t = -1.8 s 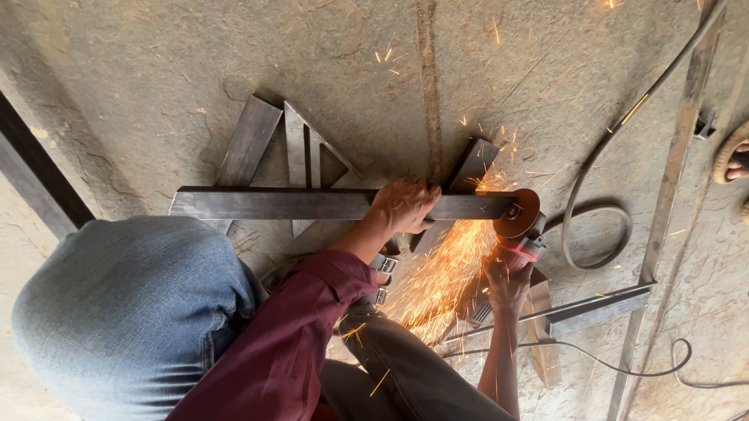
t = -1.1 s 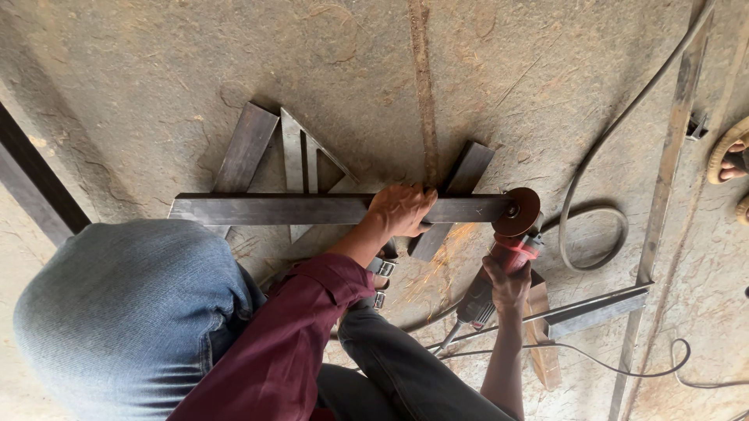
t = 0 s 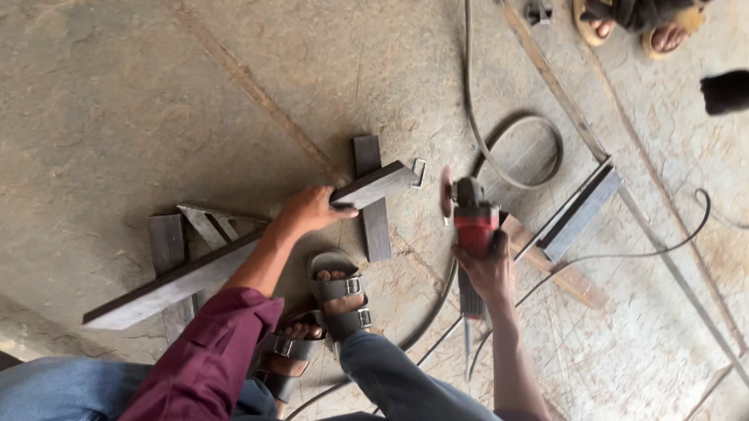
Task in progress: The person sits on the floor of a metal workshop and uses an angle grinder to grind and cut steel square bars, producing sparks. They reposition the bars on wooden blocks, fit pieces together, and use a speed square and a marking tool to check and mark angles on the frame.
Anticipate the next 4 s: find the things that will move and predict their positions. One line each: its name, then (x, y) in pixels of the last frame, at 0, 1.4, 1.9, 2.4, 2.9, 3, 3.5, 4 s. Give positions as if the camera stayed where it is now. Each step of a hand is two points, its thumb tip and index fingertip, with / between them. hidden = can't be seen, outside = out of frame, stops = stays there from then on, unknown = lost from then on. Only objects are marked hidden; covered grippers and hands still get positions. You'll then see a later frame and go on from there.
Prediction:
red and black angle grinder: (473, 240) (466, 290) (444, 253) (434, 286) (520, 312) (518, 317) (533, 361) outside
long dark steel tube with mitred ends: (258, 243) (265, 289) (270, 287) (268, 287) (282, 278) (282, 278) (282, 278) (303, 259)
left hand: (358, 217)/(330, 194) (342, 270)/(318, 240) (342, 264)/(316, 239) (345, 264)/(321, 227) (445, 365)/(481, 362) (459, 382)/(489, 370) (449, 410)/(489, 354) (305, 285)/(294, 242)
right hand: (452, 249)/(490, 233) (448, 302)/(479, 289) (428, 270)/(473, 240) (421, 305)/(457, 280) (518, 311)/(511, 307) (513, 310)/(508, 312) (521, 349)/(513, 341) outside

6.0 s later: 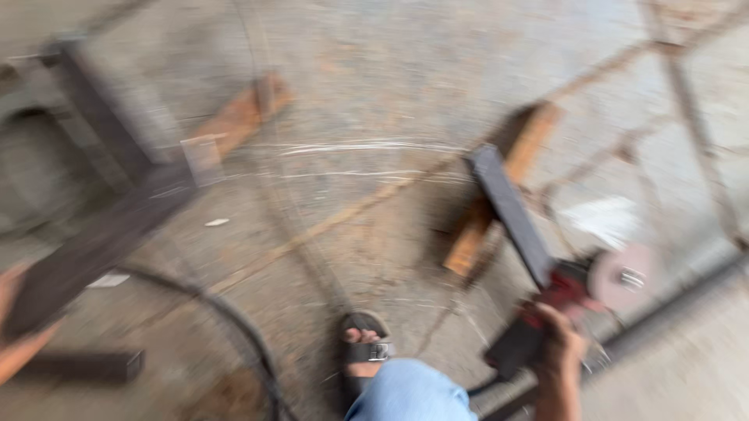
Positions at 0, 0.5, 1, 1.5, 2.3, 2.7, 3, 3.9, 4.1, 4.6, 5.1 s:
red and black angle grinder: (556, 310) (635, 246) (619, 256) hidden hidden hidden (619, 260) stops
long dark steel tube with mitred ends: hidden (173, 229) (100, 184) (355, 180) (358, 181) (357, 185) (350, 184) (304, 182) (304, 182) (300, 186) (287, 182)
longer white chalk stick: (108, 281) (108, 281) (108, 281) (108, 281) (108, 281) (108, 281) (108, 281) (137, 200) (390, 226) (507, 335) (481, 268)
right hand: (550, 311)/(547, 304) (626, 240)/(622, 241) (615, 245)/(627, 260) (423, 209)/(421, 155) (419, 191)/(409, 158) (420, 191)/(404, 155) (399, 205)/(404, 175) (305, 264)/(307, 236) (373, 266)/(389, 226) (493, 338)/(511, 321) (482, 269)/(487, 259)

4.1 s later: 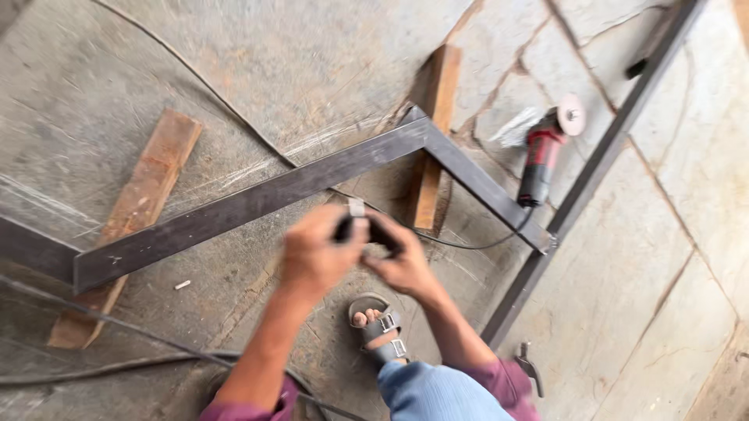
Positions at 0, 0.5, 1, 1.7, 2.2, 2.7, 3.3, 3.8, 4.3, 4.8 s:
long dark steel tube with mitred ends: (258, 200) (247, 203) (239, 202) (278, 176) (279, 176) (279, 175) (285, 176) (291, 177) (296, 178) (302, 179)
longer white chalk stick: (356, 209) (479, 252) (444, 204) (431, 215) (432, 222) (433, 225) (432, 227) stops
left hand: (358, 223)/(350, 215) (410, 174)/(399, 119) (378, 164)/(375, 116) (377, 158)/(375, 108) (375, 156)/(379, 105) (372, 159)/(377, 107) (374, 159)/(378, 108) (377, 158)/(380, 108) stops
right hand: (358, 251)/(358, 211) (470, 261)/(477, 241) (441, 210)/(441, 199) (428, 221)/(429, 211) (429, 228)/(432, 217) (431, 231)/(433, 220) (429, 233)/(432, 222) stops

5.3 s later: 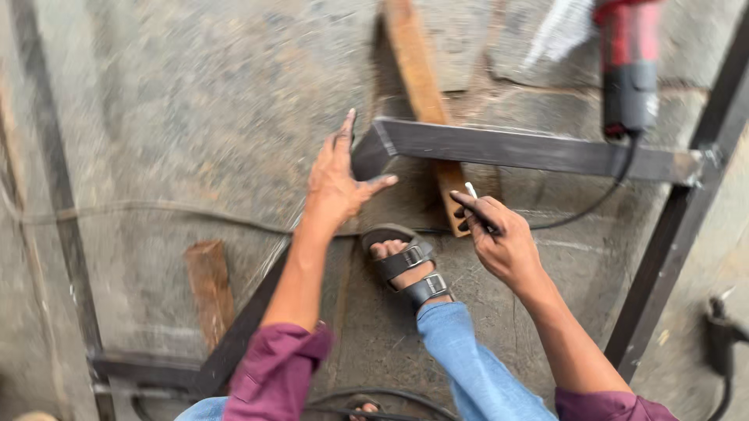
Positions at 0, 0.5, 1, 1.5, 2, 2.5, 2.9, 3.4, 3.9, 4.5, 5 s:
long dark steel tube with mitred ends: (272, 278) (298, 246) (271, 269) (267, 266) (271, 268) (270, 269) (271, 268) (262, 298) (267, 293) (281, 280) (277, 285)
longer white chalk stick: (470, 191) (382, 123) hidden hidden hidden hidden hidden hidden (405, 84) (437, 44) (429, 43)
left hand: (389, 177)/(345, 115) (282, 301)/(307, 301) (245, 298)/(270, 275) (249, 292)/(271, 270) (248, 294)/(270, 272) (247, 295)/(270, 267) (247, 299)/(269, 269) (250, 323)/(265, 305) (281, 322)/(285, 310) (277, 322)/(281, 310) (271, 322)/(276, 308)
right hand: (467, 216)/(459, 188) (409, 167)/(375, 132) (404, 97)/(356, 72) (412, 87)/(365, 56) (423, 80)/(377, 44) (417, 89)/(365, 49) (422, 80)/(378, 40) (416, 107)/(379, 76) (438, 133)/(392, 102) (462, 96)/(420, 64) (454, 94)/(411, 62)

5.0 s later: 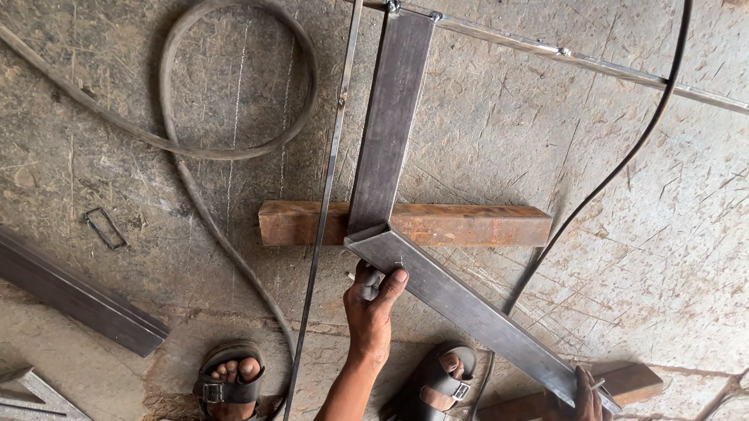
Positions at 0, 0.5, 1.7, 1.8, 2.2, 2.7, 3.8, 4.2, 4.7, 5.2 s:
long dark steel tube with mitred ends: (477, 318) (477, 317) (480, 314) (487, 305) (499, 289) (505, 281) (440, 293) (478, 330) (532, 368) (548, 383)
longer white chalk stick: (598, 384) (598, 384) (604, 383) hidden hidden hidden hidden outside hidden hidden
left hand: (400, 275)/(397, 258) (402, 275)/(403, 264) (405, 272)/(399, 257) (395, 265)/(387, 253) (403, 266)/(377, 236) (403, 260)/(376, 233) (508, 374)/(520, 341) (511, 382)/(538, 335) (534, 402)/(556, 362) (532, 404)/(555, 364)
right hand: (547, 383)/(582, 363) (547, 380)/(583, 364) (556, 377)/(594, 358) (565, 371)/(603, 351) (570, 367)/(612, 348) (574, 367)/(613, 345) (517, 394)/(559, 369) (562, 413)/(581, 416) (573, 374)/(599, 391) (570, 375)/(596, 394)

